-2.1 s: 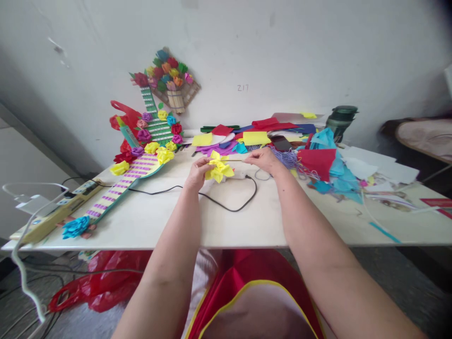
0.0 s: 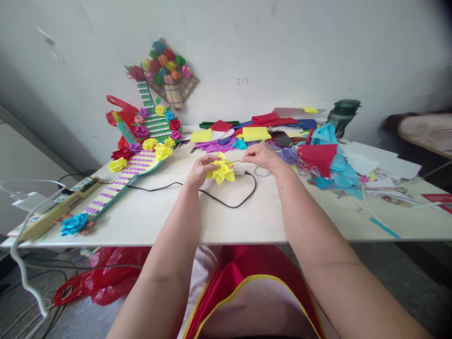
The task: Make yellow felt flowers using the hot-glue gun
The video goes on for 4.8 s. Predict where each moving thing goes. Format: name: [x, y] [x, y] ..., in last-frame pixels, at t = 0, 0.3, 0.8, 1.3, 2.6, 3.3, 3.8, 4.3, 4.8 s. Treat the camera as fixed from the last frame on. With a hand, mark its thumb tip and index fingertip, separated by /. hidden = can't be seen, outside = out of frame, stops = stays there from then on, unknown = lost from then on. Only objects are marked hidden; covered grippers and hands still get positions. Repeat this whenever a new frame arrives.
yellow felt flower with pointed petals: [221, 169] [221, 169] [216, 160] [226, 163] [228, 166] [226, 173] [228, 175] [227, 172] [222, 173]
thin wooden stick: [233, 161] [233, 160] [240, 144] [236, 143] [228, 141] [223, 147] [223, 147] [223, 146] [224, 155]
left hand: [219, 167]/[219, 160] [219, 167]/[219, 161] [211, 159]/[209, 153] [221, 162]/[218, 155] [220, 154]/[215, 153] [226, 159]/[225, 166] [228, 165]/[224, 170] [223, 163]/[220, 169] [220, 163]/[219, 165]
right hand: [241, 159]/[243, 162] [241, 159]/[242, 160] [243, 146]/[250, 155] [233, 148]/[242, 159] [228, 153]/[232, 156] [225, 159]/[227, 160] [225, 159]/[230, 161] [224, 154]/[231, 162] [230, 156]/[229, 161]

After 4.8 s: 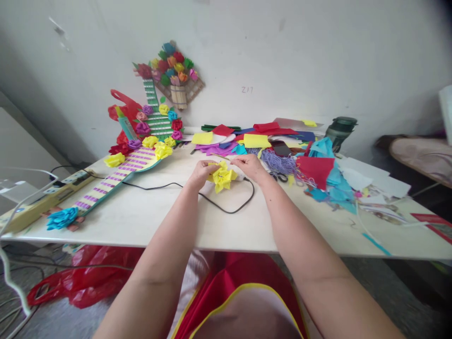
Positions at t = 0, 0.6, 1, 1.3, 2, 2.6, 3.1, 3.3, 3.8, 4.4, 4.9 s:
right hand: [230, 161]/[229, 165] [228, 165]/[226, 165] [228, 167]/[223, 165] [226, 167]/[222, 165] [225, 169]/[219, 164] [227, 169]/[219, 164] [225, 165]/[223, 168] stops

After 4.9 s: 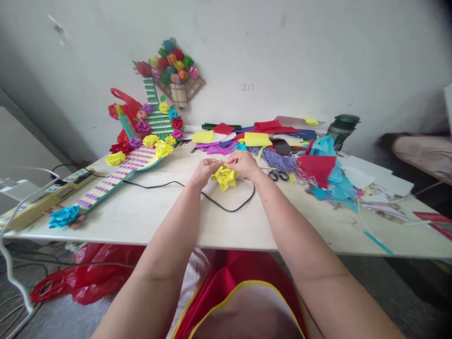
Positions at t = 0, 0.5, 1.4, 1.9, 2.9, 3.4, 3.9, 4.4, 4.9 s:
left hand: [227, 163]/[222, 169] [227, 165]/[223, 169] [224, 160]/[220, 167] [224, 159]/[219, 163] [220, 157]/[220, 160] [222, 164]/[220, 167] [224, 165]/[218, 171] stops

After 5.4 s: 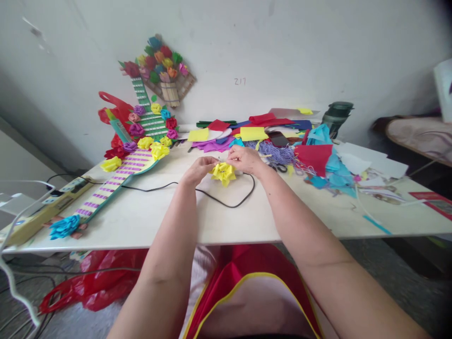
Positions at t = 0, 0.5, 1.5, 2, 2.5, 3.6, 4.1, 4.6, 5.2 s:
yellow felt flower with pointed petals: [224, 172] [227, 172] [226, 172] [225, 170] [225, 170] [219, 165] [216, 161] [213, 159] [217, 158]
thin wooden stick: [224, 161] [225, 163] [226, 163] [225, 163] [226, 163] [226, 157] [228, 153] [230, 153] [230, 146]
left hand: [223, 166]/[219, 166] [226, 165]/[220, 167] [228, 167]/[223, 168] [226, 165]/[221, 167] [223, 164]/[220, 167] [223, 165]/[218, 159] [218, 161]/[214, 156] [215, 159]/[211, 155] [215, 158]/[211, 154]
right hand: [227, 161]/[227, 164] [227, 162]/[226, 165] [229, 163]/[227, 165] [230, 162]/[226, 163] [234, 161]/[225, 162] [227, 159]/[221, 158] [230, 155]/[228, 156] [239, 153]/[238, 156] [232, 152]/[234, 156]

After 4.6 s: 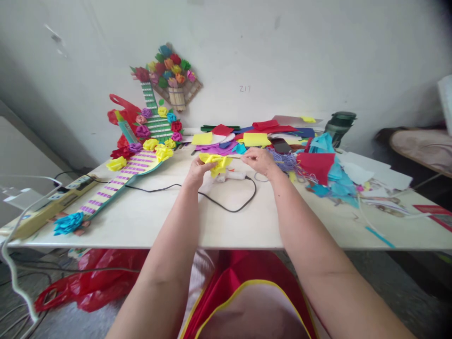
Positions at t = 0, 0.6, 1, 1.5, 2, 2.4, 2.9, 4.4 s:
yellow felt flower with pointed petals: [215, 163] [219, 162] [223, 164] [230, 166] [227, 175] [227, 178] [227, 179] [221, 177]
thin wooden stick: [233, 157] [233, 151] [237, 149] [237, 144] [227, 153] [224, 157] [223, 157] [222, 160]
left hand: [217, 163]/[214, 159] [218, 162]/[214, 158] [224, 164]/[221, 156] [218, 156]/[225, 159] [221, 157]/[222, 165] [224, 165]/[222, 169] stops
right hand: [242, 158]/[240, 161] [235, 157]/[237, 161] [235, 159]/[241, 161] [238, 155]/[241, 159] [230, 163]/[235, 165] [228, 164]/[231, 167] [223, 162]/[226, 166] [226, 163]/[220, 160]

